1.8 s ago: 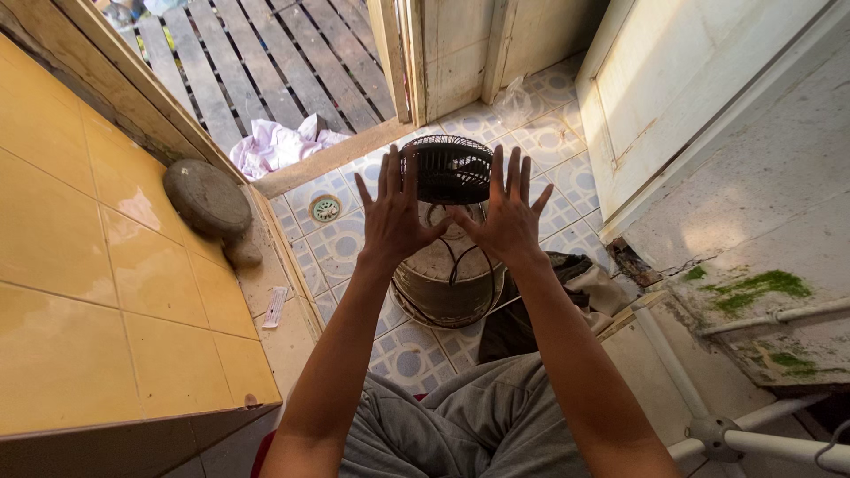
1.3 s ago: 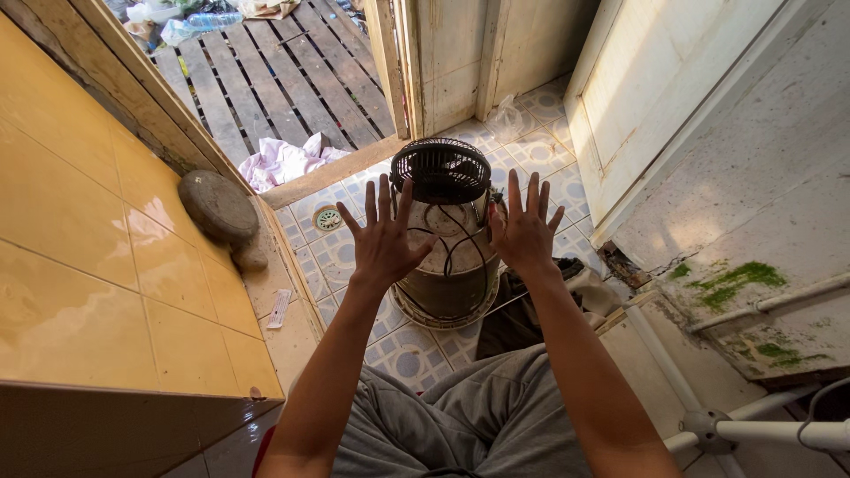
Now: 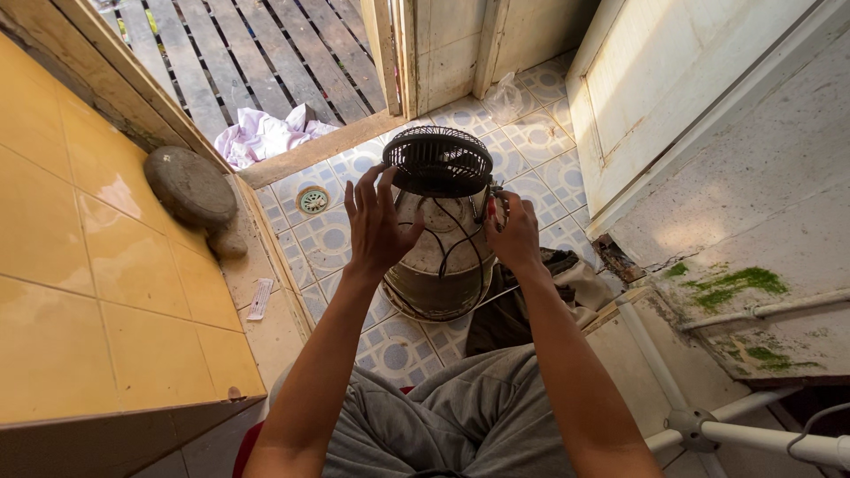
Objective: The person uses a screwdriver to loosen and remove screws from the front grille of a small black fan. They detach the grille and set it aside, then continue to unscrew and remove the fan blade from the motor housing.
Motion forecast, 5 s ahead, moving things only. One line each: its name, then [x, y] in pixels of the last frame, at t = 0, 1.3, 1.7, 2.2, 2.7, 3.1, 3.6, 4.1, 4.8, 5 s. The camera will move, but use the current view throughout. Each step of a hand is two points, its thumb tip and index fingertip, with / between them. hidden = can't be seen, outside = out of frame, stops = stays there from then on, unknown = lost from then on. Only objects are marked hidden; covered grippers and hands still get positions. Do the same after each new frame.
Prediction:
small black fan: [437, 163] [448, 173] [438, 170] [430, 154] [443, 169] [449, 172] [450, 178] [449, 175] [454, 172] [455, 183]
red-handled screwdriver: [493, 208] [508, 200] [501, 198] [516, 194] [507, 200] [500, 201] [495, 202] [493, 201] [504, 216] [502, 218]
left hand: [420, 210]/[392, 168] [446, 208]/[432, 130] [432, 204]/[396, 146] [412, 176]/[377, 129] [405, 170]/[408, 152] [413, 172]/[406, 158] [415, 177]/[410, 165] [459, 175]/[439, 164] [457, 180]/[441, 185] [452, 183]/[434, 178]
right hand: [489, 221]/[501, 193] [494, 206]/[514, 174] [478, 201]/[487, 174] [496, 191]/[500, 173] [480, 203]/[485, 159] [466, 215]/[483, 167] [467, 211]/[482, 167] [469, 210]/[479, 183] [479, 222]/[480, 187] [487, 221]/[474, 196]

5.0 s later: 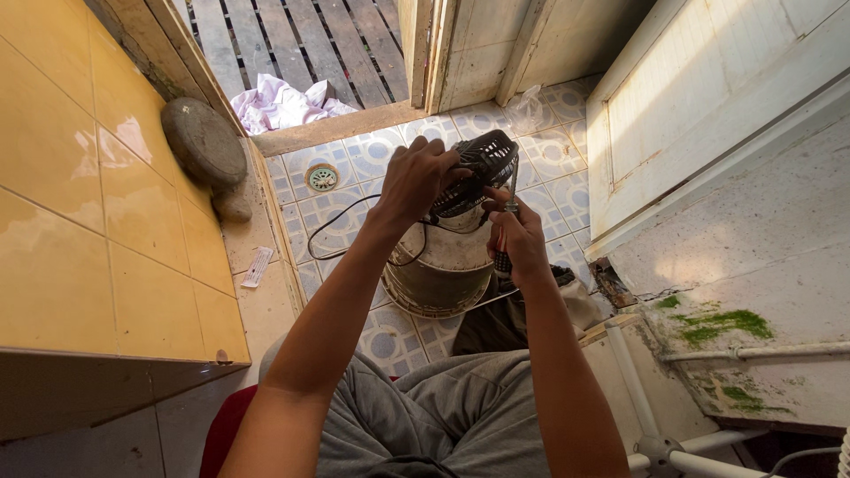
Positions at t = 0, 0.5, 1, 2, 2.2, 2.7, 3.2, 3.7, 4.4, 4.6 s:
small black fan: [470, 173] [459, 163] [441, 141] [461, 154] [443, 154] [459, 145] [481, 175] [474, 174] [481, 178] [474, 177]
red-handled screwdriver: [510, 214] [507, 212] [525, 204] [530, 187] [529, 187] [535, 190] [525, 225] [526, 216] [520, 210] [512, 206]
left hand: [467, 173]/[451, 166] [439, 150]/[429, 152] [378, 128]/[390, 152] [436, 169]/[427, 153] [403, 155]/[422, 147] [432, 160]/[419, 137] [485, 217]/[464, 152] [480, 211]/[467, 151] [475, 213]/[458, 177] [476, 210]/[450, 181]
right hand: [496, 214]/[486, 189] [502, 213]/[490, 188] [497, 196]/[515, 178] [490, 186]/[514, 161] [492, 200]/[513, 158] [505, 197]/[520, 172] [520, 220]/[518, 205] [501, 218]/[530, 181] [490, 204]/[529, 169] [509, 207]/[523, 171]

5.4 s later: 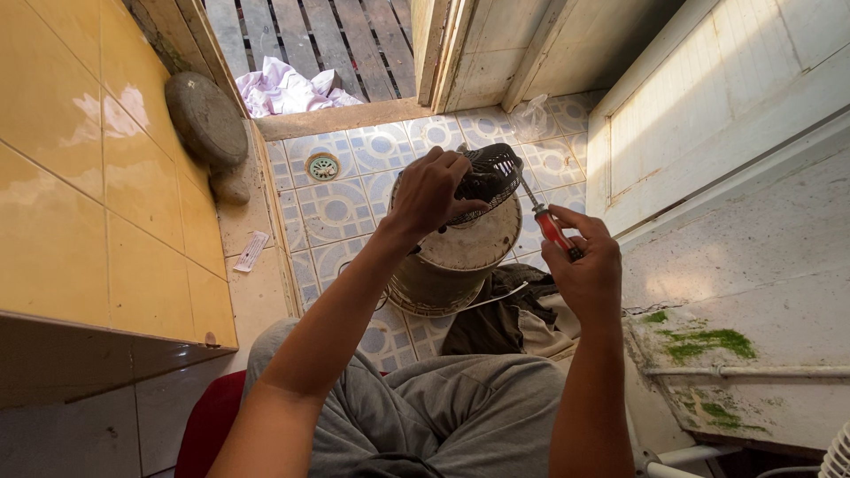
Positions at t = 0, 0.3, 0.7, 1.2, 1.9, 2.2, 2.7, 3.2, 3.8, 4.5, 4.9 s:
red-handled screwdriver: [545, 216] [546, 211] [555, 205] [550, 202] [528, 177] [528, 178] [524, 172] [507, 159] [524, 153] [514, 151] [512, 151]
left hand: [484, 208]/[466, 170] [485, 207]/[462, 174] [486, 209]/[457, 185] [487, 212]/[457, 187] [490, 212]/[458, 188] [489, 211]/[459, 187] [488, 208]/[456, 189] [486, 206]/[455, 186] [483, 204]/[449, 185] stops
right hand: [545, 240]/[553, 206] [555, 231]/[572, 208] [576, 212]/[597, 203] [568, 205]/[598, 200] [538, 169]/[580, 156] [547, 169]/[581, 151] [543, 176]/[562, 140] [521, 139]/[546, 123] [563, 119]/[577, 113] [544, 134]/[560, 113] [535, 137]/[560, 116]

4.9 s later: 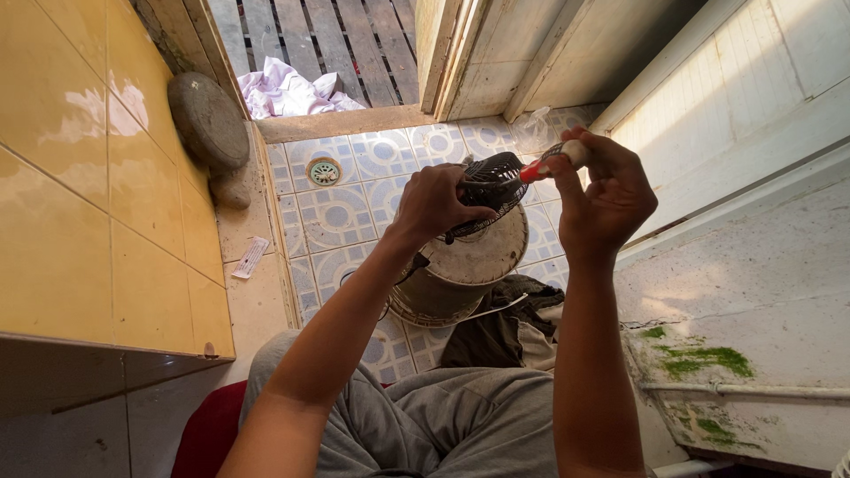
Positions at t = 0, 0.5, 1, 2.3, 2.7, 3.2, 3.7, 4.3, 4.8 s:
left hand: [493, 219]/[456, 201] [493, 216]/[455, 200] [493, 217]/[456, 198] [491, 192]/[483, 180] stops
right hand: [555, 158]/[581, 139] [550, 151]/[588, 138] [542, 156]/[566, 132] [538, 157]/[563, 139] [553, 153]/[568, 122] [547, 145]/[569, 115] [554, 152]/[572, 121] [558, 166]/[575, 132] [549, 156]/[574, 111]

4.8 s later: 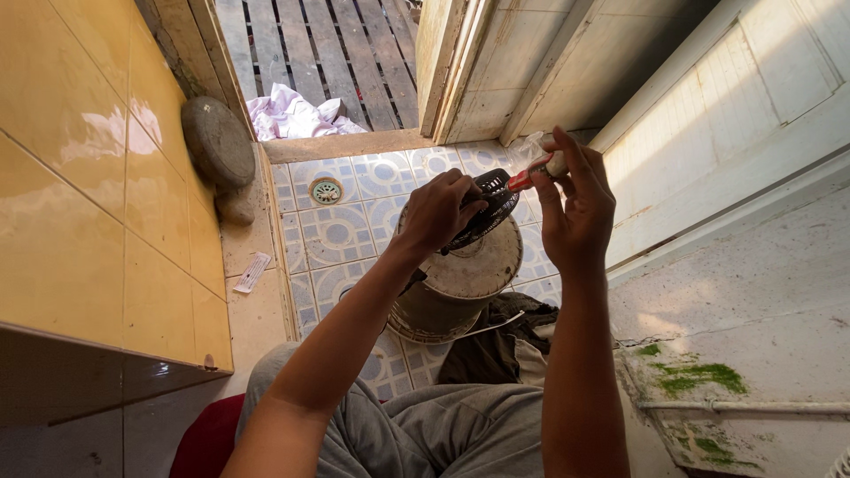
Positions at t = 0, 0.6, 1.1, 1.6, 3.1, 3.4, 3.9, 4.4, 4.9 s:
right hand: [532, 171]/[553, 129] [537, 164]/[562, 137] [524, 168]/[553, 144] [548, 165]/[579, 142] [547, 175]/[560, 150] [539, 168]/[559, 150] [529, 174]/[564, 151] [536, 166]/[575, 168] [528, 164]/[553, 154]

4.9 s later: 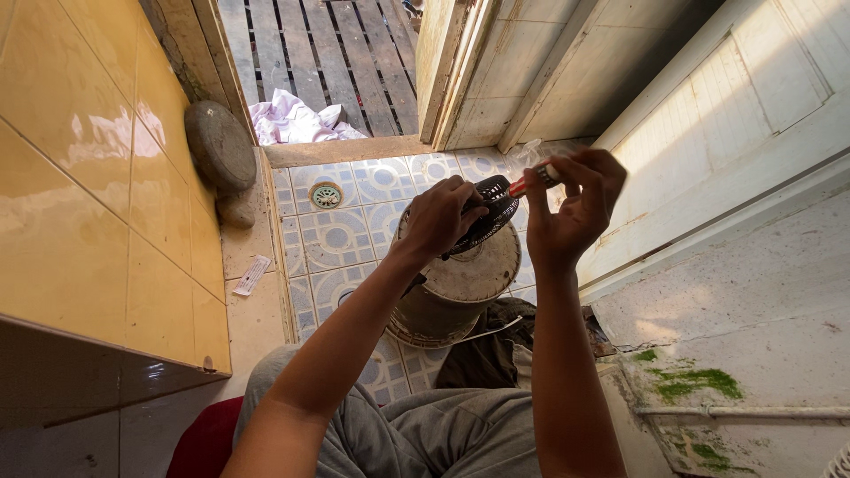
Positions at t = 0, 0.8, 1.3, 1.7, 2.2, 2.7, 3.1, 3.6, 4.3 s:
right hand: [528, 168]/[553, 158] [523, 176]/[536, 164] [535, 179]/[568, 163] [560, 179]/[562, 160] [547, 174]/[578, 168] [522, 181]/[548, 162] [530, 183]/[538, 154] [542, 176]/[548, 149] [543, 182]/[558, 162]

